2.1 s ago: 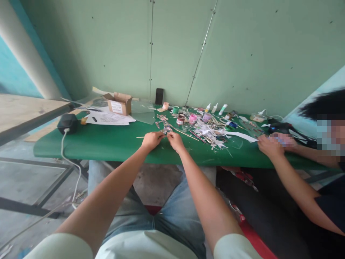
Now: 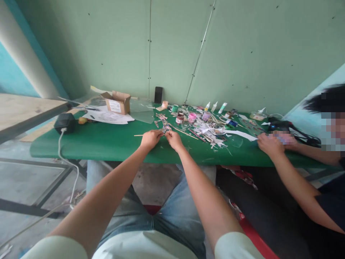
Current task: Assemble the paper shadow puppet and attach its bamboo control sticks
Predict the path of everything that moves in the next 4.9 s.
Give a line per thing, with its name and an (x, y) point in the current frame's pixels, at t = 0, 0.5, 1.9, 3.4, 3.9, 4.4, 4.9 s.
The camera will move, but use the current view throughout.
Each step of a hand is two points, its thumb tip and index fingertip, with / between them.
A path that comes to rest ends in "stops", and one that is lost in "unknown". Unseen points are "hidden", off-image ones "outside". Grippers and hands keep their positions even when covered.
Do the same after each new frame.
right hand: (165, 133)/(165, 137) (165, 132)/(165, 136) (172, 134)/(169, 137) (167, 129)/(167, 133) (162, 129)/(163, 133) (161, 131)/(162, 134) (161, 130)/(161, 130)

